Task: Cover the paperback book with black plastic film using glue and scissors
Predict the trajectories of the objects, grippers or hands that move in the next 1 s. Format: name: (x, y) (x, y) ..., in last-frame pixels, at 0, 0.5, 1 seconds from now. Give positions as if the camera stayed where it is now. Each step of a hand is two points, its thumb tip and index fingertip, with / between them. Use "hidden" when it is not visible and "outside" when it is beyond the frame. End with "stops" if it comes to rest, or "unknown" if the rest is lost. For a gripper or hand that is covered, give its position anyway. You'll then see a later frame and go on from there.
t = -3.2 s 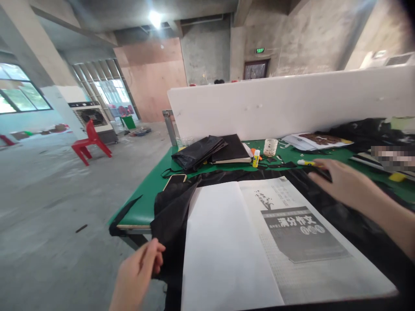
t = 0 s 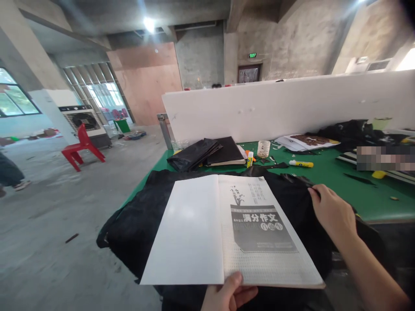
open paperback book: (224, 227) (219, 225) (245, 222)
left hand: (237, 267)/(222, 261) (236, 269)/(229, 254) (259, 266)/(252, 254)

